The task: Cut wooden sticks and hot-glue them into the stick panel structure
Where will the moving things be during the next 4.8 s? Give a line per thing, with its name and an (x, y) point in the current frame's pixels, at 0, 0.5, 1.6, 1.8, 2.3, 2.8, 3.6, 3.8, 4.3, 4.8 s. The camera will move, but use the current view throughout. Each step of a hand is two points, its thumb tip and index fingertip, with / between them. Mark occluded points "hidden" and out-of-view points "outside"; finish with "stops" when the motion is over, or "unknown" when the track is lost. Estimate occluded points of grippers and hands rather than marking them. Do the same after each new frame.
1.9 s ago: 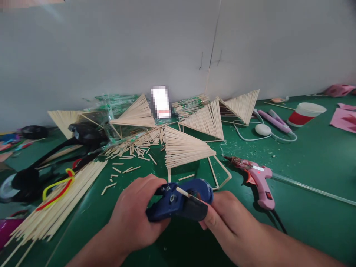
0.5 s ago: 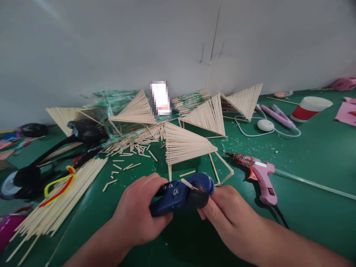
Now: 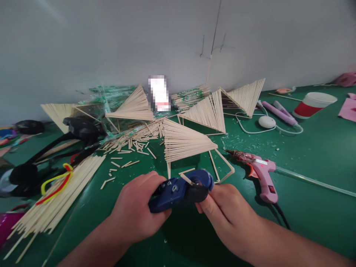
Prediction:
blue cutting pliers: (175, 192) (175, 192) (174, 196) (174, 195) (174, 193) (173, 191) (133, 154) (138, 155) (133, 161) (133, 161)
wooden stick: (191, 183) (193, 183) (196, 192) (197, 190) (196, 190) (207, 197) (211, 206) (211, 206) (213, 203) (214, 203)
left hand: (161, 202)/(165, 194) (162, 202)/(167, 192) (164, 201)/(166, 191) (164, 200)/(164, 196) (163, 201)/(166, 190) (163, 197)/(169, 175) (137, 159)/(124, 152) (142, 161)/(130, 149) (154, 179)/(155, 172) (172, 195)/(172, 195)
right hand: (196, 192)/(201, 213) (197, 191)/(208, 210) (194, 199)/(204, 219) (196, 196)/(202, 217) (198, 194)/(207, 212) (195, 196)/(200, 211) (190, 201)/(189, 210) (187, 203)/(188, 211) (189, 197)/(189, 205) (189, 196)/(188, 201)

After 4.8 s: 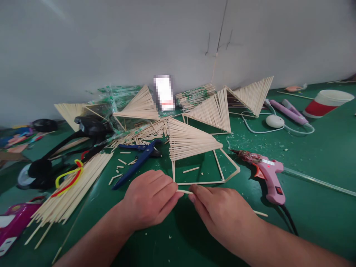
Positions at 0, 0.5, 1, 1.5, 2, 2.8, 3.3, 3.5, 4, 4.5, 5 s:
wooden stick: (218, 201) (222, 206) (225, 240) (230, 215) (202, 185) (204, 179) (206, 176) stops
left hand: (177, 192)/(176, 193) (118, 143)/(122, 149) (158, 169)/(162, 166) (162, 169)/(164, 168) (169, 186)/(172, 184) (173, 184)/(175, 185) (174, 182)/(176, 185) stops
right hand: (193, 194)/(192, 198) (194, 200)/(190, 206) (217, 237)/(197, 209) (223, 207)/(211, 202) (210, 185)/(202, 186) (223, 181)/(222, 169) (278, 156)/(272, 149) (257, 162)/(249, 156) (238, 173)/(235, 171) (239, 171)/(236, 171) (237, 173)/(233, 174)

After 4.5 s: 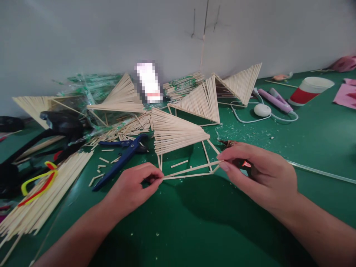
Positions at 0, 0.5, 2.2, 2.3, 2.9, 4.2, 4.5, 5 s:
pink hot glue gun: (248, 162) (248, 162) (248, 162) (248, 162) (260, 164) (296, 163) stops
right hand: (225, 163)/(221, 163) (223, 165)/(219, 167) (252, 163)/(269, 171) (252, 173)/(273, 183) (268, 175)/(257, 165) (280, 181)/(274, 188) (276, 184)/(271, 187) (280, 188)/(264, 181)

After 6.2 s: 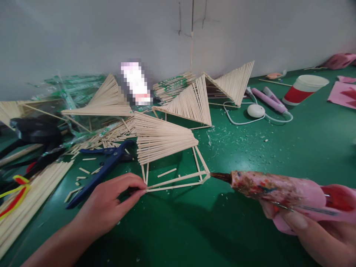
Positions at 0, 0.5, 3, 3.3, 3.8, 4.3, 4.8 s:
pink hot glue gun: hidden hidden (257, 258) (180, 236) (167, 222) (164, 225) (162, 224)
left hand: (145, 192)/(145, 191) (144, 192)/(145, 191) (136, 185)/(139, 180) (135, 192)/(138, 192) (139, 195)/(143, 196) stops

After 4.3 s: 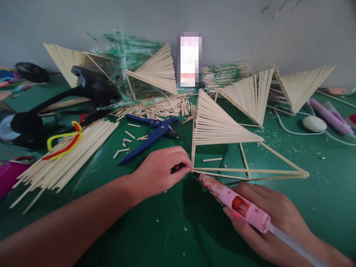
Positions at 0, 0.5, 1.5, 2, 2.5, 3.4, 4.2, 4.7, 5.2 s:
pink hot glue gun: (236, 203) (235, 203) (235, 198) (237, 200) (243, 199) (243, 200) (324, 195) outside (335, 177)
left hand: (189, 168)/(191, 170) (189, 168)/(191, 170) (189, 168)/(191, 170) (188, 169)/(191, 171) (188, 171)/(187, 173) (188, 168)/(191, 169) (187, 162)/(190, 163) (187, 159)/(188, 160) (189, 158)/(190, 158)
right hand: (231, 204)/(233, 211) (231, 202)/(235, 209) (228, 203)/(234, 209) (230, 204)/(236, 209) (235, 204)/(238, 208) (238, 206)/(242, 212) unknown

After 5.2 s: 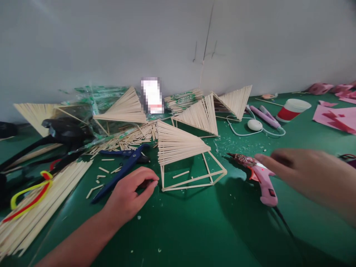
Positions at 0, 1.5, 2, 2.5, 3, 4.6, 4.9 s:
left hand: (155, 181)/(158, 181) (220, 176)/(228, 169) (216, 173)/(220, 171) (217, 174)/(223, 173) (218, 174)/(223, 169) unknown
right hand: (258, 155)/(273, 162) (226, 182)/(223, 162) (226, 180)/(223, 164) (226, 177)/(222, 164) (226, 177)/(222, 164) (239, 164)/(232, 155) (240, 163)/(235, 150)

